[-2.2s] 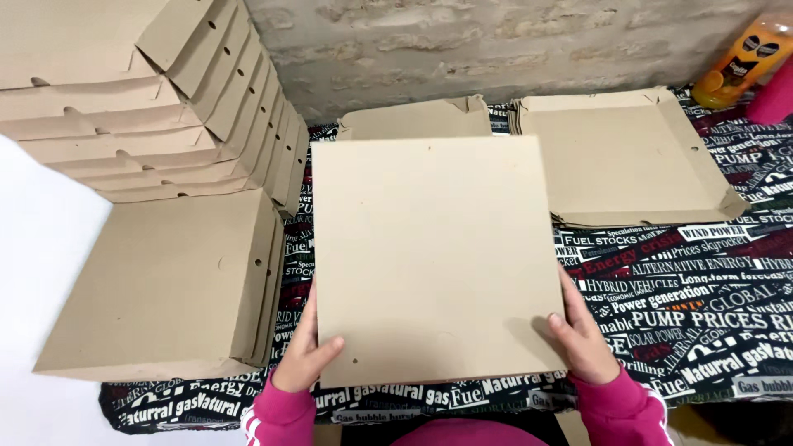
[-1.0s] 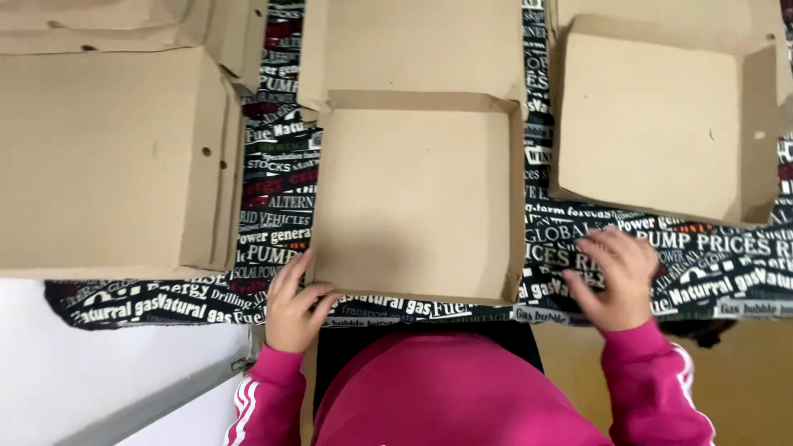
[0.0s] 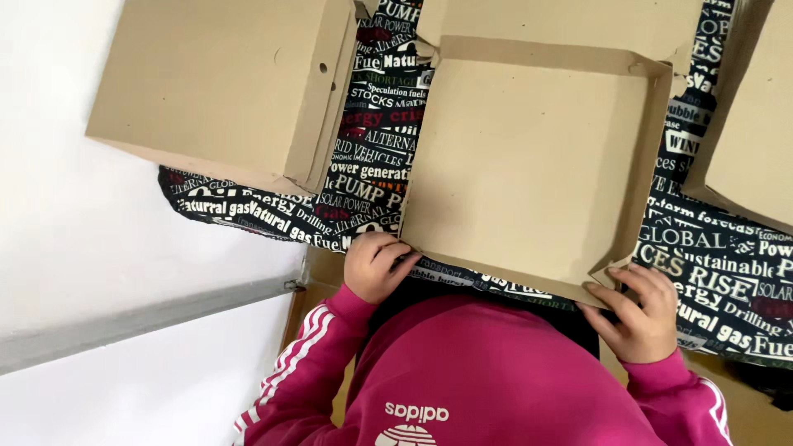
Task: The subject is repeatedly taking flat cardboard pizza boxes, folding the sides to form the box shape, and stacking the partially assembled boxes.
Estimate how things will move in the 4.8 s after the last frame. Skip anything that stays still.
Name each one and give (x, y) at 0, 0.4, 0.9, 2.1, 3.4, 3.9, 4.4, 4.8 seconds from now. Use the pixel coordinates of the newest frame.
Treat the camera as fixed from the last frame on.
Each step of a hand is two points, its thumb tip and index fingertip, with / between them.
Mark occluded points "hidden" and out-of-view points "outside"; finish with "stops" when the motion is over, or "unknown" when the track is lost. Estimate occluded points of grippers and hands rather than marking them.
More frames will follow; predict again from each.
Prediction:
brown cardboard pizza box lid: (758, 130) (758, 130) (758, 130) (758, 130) (758, 130) (758, 130) outside (701, 138)
brown cardboard pizza box base tray: (530, 167) (528, 165) (522, 171) (515, 173) outside outside outside outside
left hand: (418, 252)/(402, 249) (418, 249)/(410, 246) (416, 267)/(385, 252) (390, 252)/(386, 237) (423, 31)/(423, 3) (504, 65)/(495, 32) (512, 96)/(508, 62) (473, 119)/(473, 97)
right hand: (582, 303)/(593, 291) (591, 302)/(605, 296) (674, 95)/(698, 68) (571, 223)/(610, 167) (625, 227)/(664, 193) (612, 235)/(637, 203) (733, 222)/(732, 213) (584, 235)/(572, 224)

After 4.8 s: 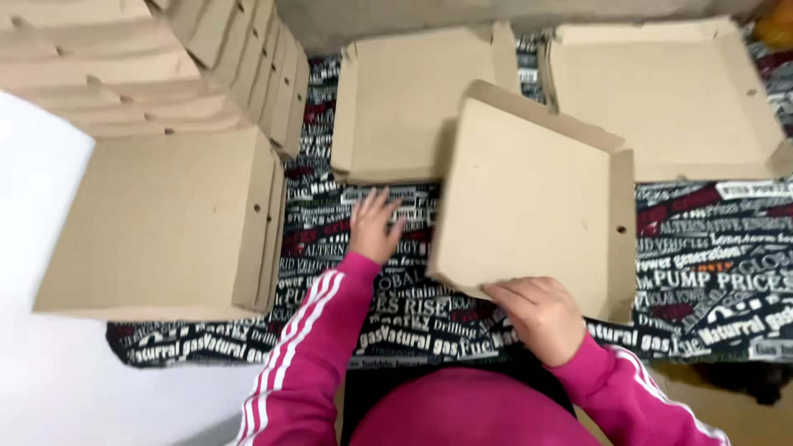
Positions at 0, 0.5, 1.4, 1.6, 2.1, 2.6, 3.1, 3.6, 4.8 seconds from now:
brown cardboard pizza box lid: (535, 208) (454, 247) (471, 248) (471, 249) (475, 269) (476, 272) (480, 271) (480, 274) (762, 61)
left hand: (399, 216)/(394, 199) (402, 355)/(388, 347) (394, 359)/(376, 333) (399, 355)/(386, 343) (385, 349)/(376, 345) (382, 204)/(373, 181) (368, 200)/(374, 178) (371, 198)/(357, 164) (385, 289)/(393, 290)
right hand: (504, 292)/(493, 285) (434, 345)/(427, 337) (555, 341)/(572, 333) (550, 346)/(576, 343) (571, 369)/(573, 355) (573, 351)/(585, 294) (569, 350)/(578, 296) (574, 349)/(572, 298) (700, 138)/(702, 144)

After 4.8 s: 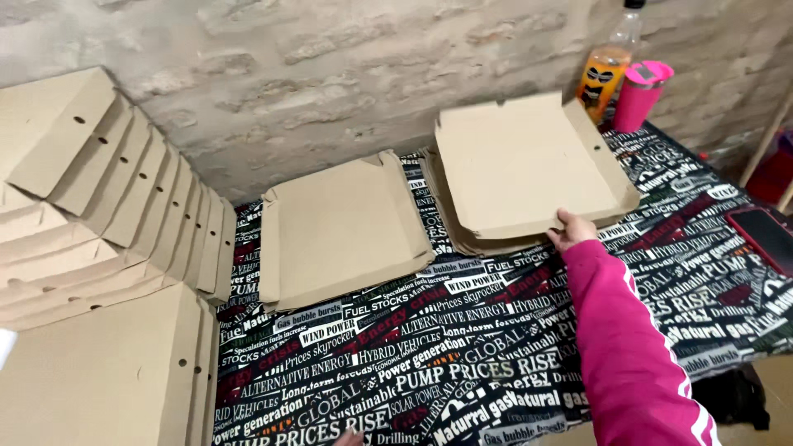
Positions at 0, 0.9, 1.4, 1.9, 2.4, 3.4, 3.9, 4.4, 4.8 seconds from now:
brown cardboard pizza box lid: (527, 167) (501, 161) stops
brown cardboard pizza box lid with dark specks inside: (93, 378) (93, 378) (78, 404) (85, 426) (349, 350) (354, 348) (532, 229) (524, 237) (535, 246)
left hand: (342, 408)/(353, 407) (199, 435)/(148, 435) (149, 442)/outside outside outside/(241, 420) (274, 437)/(232, 383) (281, 444)/(241, 396) outside/(236, 440) outside
right hand: (556, 206)/(562, 210) (518, 221)/(521, 228) (447, 187)/(449, 192) (558, 233)/(553, 236) (483, 340)/(456, 317) (471, 382)/(462, 324) (592, 347)/(596, 320) (582, 298)/(582, 281) (494, 422)/(499, 397)

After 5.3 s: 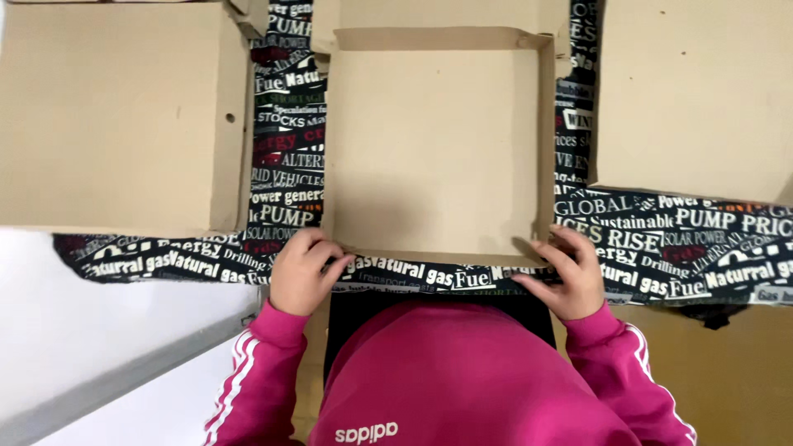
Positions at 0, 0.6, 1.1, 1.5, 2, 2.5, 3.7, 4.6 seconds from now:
brown cardboard pizza box base tray: (440, 146) (452, 149) (451, 157) (460, 155) (463, 161) (460, 148) (415, 35) outside
left hand: (352, 253)/(342, 252) (357, 249)/(353, 249) (339, 144)/(325, 166) (525, 54)/(532, 34) (519, 66)/(557, 23) (458, 119)/(456, 70) (320, 30)/(300, 13) outside
right hand: (509, 275)/(528, 241) (531, 259)/(539, 241) (523, 271)/(536, 245) (518, 276)/(534, 247) (515, 277)/(531, 251) (525, 258)/(535, 232) (510, 97)/(541, 42) outside

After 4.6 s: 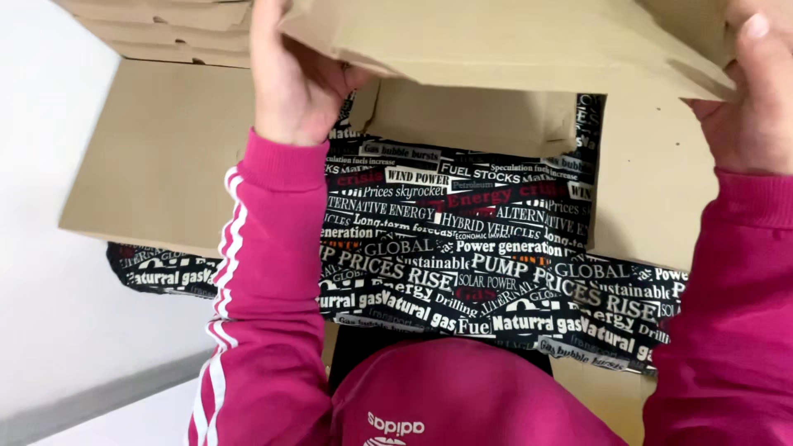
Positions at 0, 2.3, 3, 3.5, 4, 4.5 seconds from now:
brown cardboard pizza box lid with dark specks inside: (657, 180) (657, 180) (671, 170) (518, 257) (505, 249) (481, 239)
brown cardboard pizza box base tray: (508, 31) (467, 53) stops
left hand: outside (446, 156)/(437, 134) (577, 216)/(571, 223) (405, 315)/(405, 297) (390, 263)/(384, 270) (377, 176)/(367, 155)

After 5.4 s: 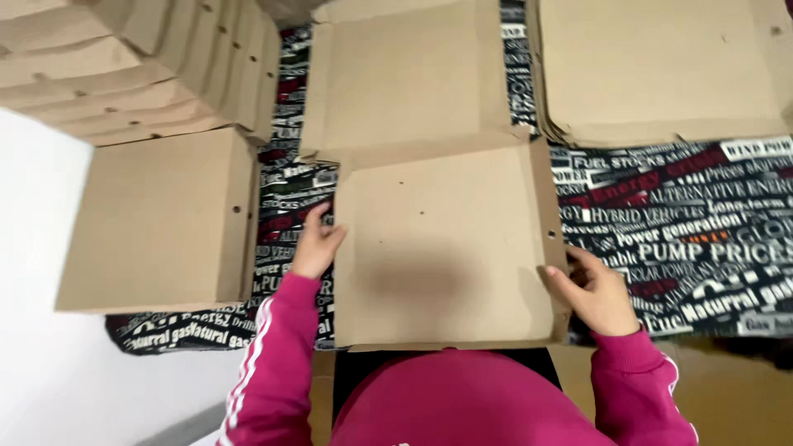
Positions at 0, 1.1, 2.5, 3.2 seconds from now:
brown cardboard pizza box lid with dark specks inside: (446, 245) (435, 250) (652, 25) (677, 44)
left hand: (342, 230)/(327, 207) (342, 283)/(341, 271) (407, 243)/(412, 217) (450, 271)/(456, 250)
right hand: (551, 273)/(565, 250) (543, 382)/(555, 362) (670, 139)/(677, 132) (739, 96)/(741, 110)

